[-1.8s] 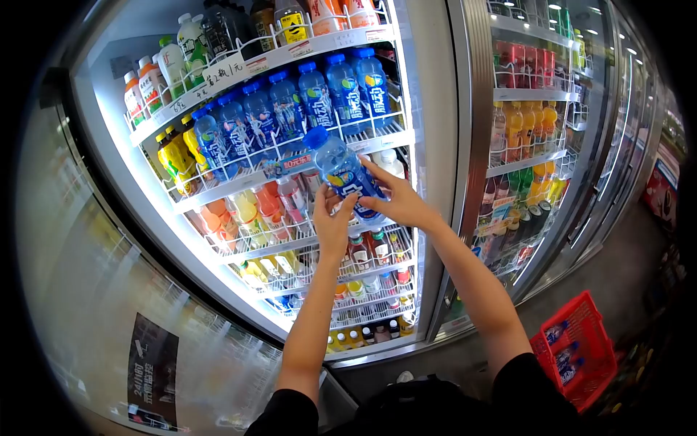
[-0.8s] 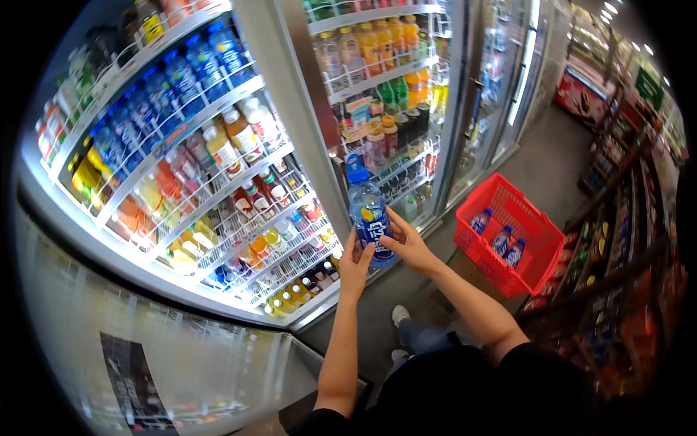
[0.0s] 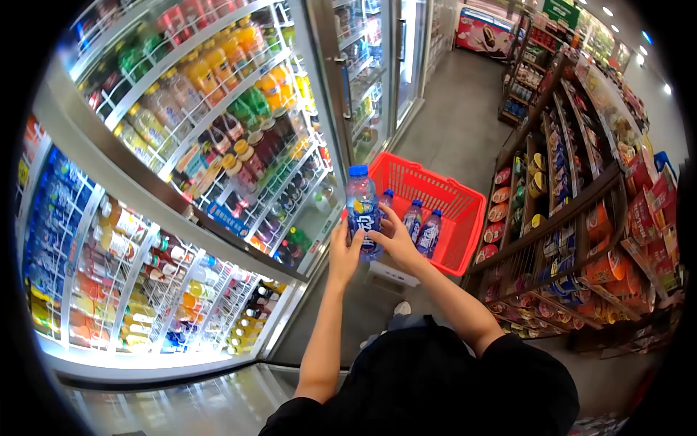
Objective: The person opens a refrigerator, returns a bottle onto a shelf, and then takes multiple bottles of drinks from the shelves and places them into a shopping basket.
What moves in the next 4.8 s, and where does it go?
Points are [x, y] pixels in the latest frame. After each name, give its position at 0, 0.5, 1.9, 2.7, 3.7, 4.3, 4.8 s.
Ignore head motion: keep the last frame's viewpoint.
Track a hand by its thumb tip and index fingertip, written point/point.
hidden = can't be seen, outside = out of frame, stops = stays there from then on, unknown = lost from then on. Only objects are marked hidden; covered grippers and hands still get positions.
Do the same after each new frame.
blue sports drink bottle: [364, 214] [398, 199] [406, 225] stops
glass refrigerator door with metal frame: [185, 405] [185, 405] [185, 405] [185, 405] [103, 288] [110, 299] [113, 291]
left hand: [358, 231]/[347, 217] [394, 213]/[386, 203] [391, 220]/[388, 216] [267, 222]/[269, 217] [188, 237]/[200, 245] [193, 242]/[202, 246] [193, 241]/[200, 245]
right hand: [370, 235]/[376, 204] [402, 212]/[409, 197] [401, 219]/[400, 219] [304, 196]/[295, 199] [224, 236]/[220, 241] [236, 258]/[232, 262] [244, 247]/[239, 254]

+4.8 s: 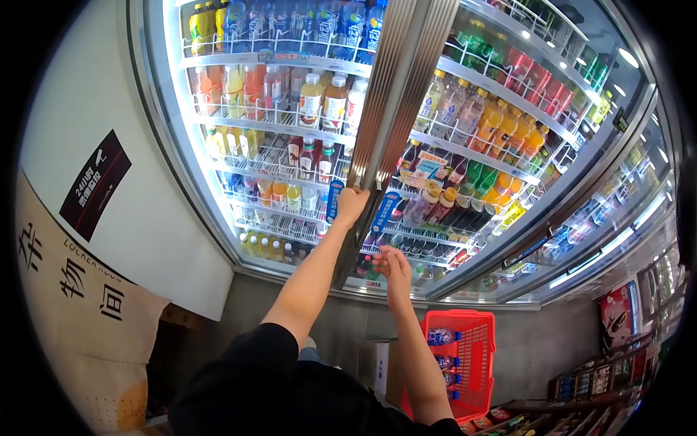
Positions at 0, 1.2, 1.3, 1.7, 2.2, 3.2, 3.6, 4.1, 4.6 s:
glass refrigerator door with metal frame: [274, 114] [214, 221] [192, 243] [102, 188] stops
left hand: [366, 192]/[362, 199] [269, 340]/[254, 332] [269, 364]/[253, 359] [279, 278]/[284, 272] [226, 282]/[236, 281] [174, 203]/[183, 208] [160, 203]/[169, 204] [176, 139]/[178, 137] [187, 114]/[197, 114]
right hand: [391, 253]/[381, 249] [318, 309]/[306, 304] [306, 314]/[293, 308] [321, 296]/[310, 289] [287, 277]/[276, 272] [223, 222]/[217, 219] [209, 187]/[204, 186] [218, 140]/[213, 138] [219, 112]/[220, 109]

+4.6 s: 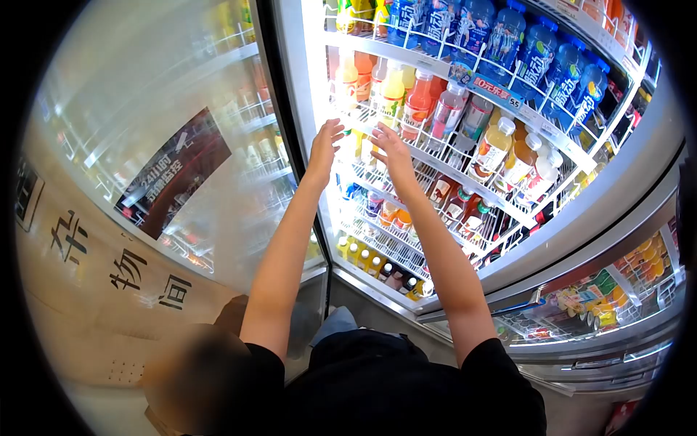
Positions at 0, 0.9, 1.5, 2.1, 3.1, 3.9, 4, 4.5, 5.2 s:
pink C100 juice bottle: [346, 78] [346, 80] [341, 82] [342, 79] [392, 194] [395, 266] [399, 283] [410, 342] [485, 413]
left hand: [329, 122]/[341, 121] [320, 75]/[331, 74] [322, 76]/[331, 70] [324, 78]/[328, 69] [389, 211]/[388, 194] [375, 273]/[388, 265] [379, 289]/[391, 281] [392, 350]/[403, 333] [472, 419]/[481, 408]
right hand: [381, 136]/[379, 126] [346, 87]/[358, 73] [345, 89]/[354, 68] [338, 91]/[356, 71] [402, 187]/[409, 174] [396, 287]/[401, 271] [399, 305]/[409, 286] [406, 363]/[423, 344] [474, 430]/[493, 417]

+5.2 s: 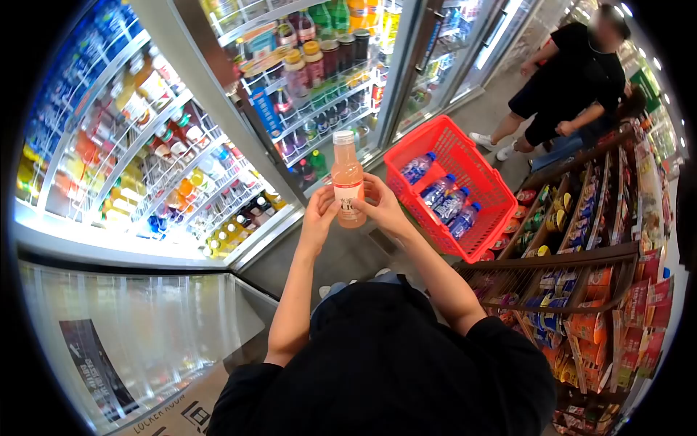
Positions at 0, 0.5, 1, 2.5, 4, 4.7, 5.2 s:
glass refrigerator door with metal frame: [136, 338] [136, 338] [136, 338] [136, 338] [102, 155] [128, 164] [140, 232]
pink C100 juice bottle: [347, 183] [455, 168] [453, 172] [429, 178] stops
left hand: [338, 201]/[335, 186] [443, 178]/[439, 164] [450, 188]/[445, 169] [436, 161]/[435, 159] [213, 108]/[222, 126] [221, 138]/[240, 159] [234, 227]/[260, 237]
right hand: [353, 204]/[359, 175] [453, 187]/[459, 167] [453, 182]/[456, 175] [448, 170]/[444, 164] [269, 125]/[261, 128] [281, 158]/[270, 160] [300, 195]/[286, 198]

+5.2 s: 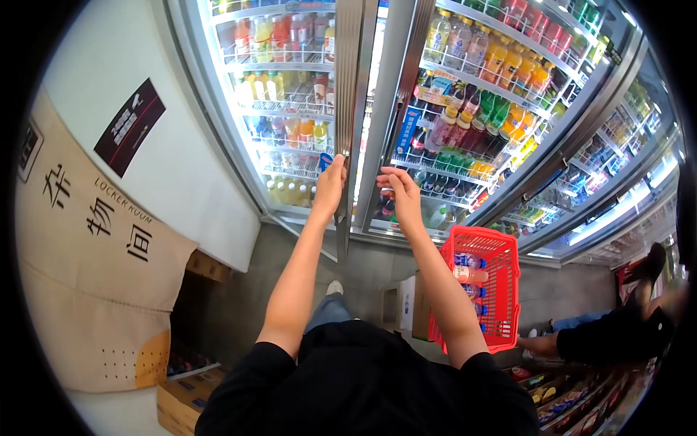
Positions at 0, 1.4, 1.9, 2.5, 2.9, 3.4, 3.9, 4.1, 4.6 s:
glass refrigerator door with metal frame: [289, 98] [130, 160] stops
left hand: [339, 156]/[345, 179] [257, 172]/[267, 175] [236, 136]/[243, 135] [210, 134]/[219, 134] [220, 87]/[228, 87] [232, 39]/[239, 41] [244, 35]/[254, 37] [243, 36]/[252, 36] [241, 34]/[244, 30]
right hand: [393, 177]/[383, 172] [319, 164]/[310, 162] [303, 128]/[296, 127] [265, 112]/[260, 113] [259, 74]/[261, 71] [257, 41]/[262, 34] [257, 49]/[262, 37] [259, 51]/[262, 36] [256, 50]/[261, 30]

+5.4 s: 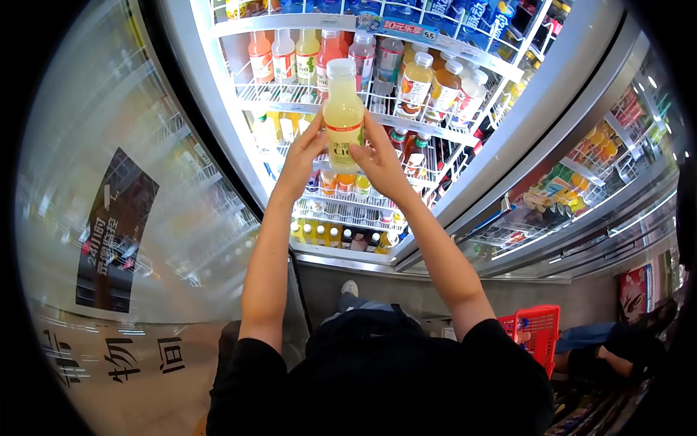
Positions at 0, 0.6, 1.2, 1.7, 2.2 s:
yellow C100 juice bottle: [343, 120] [435, 237] [532, 287] [558, 337] [539, 358]
left hand: [325, 133]/[322, 109] [417, 241]/[423, 218] [522, 287]/[528, 270] [555, 333]/[561, 324] [543, 358]/[544, 354]
right hand: [353, 148]/[361, 110] [442, 262]/[456, 228] [536, 309]/[549, 284] [558, 353]/[568, 339] [540, 364]/[545, 359]

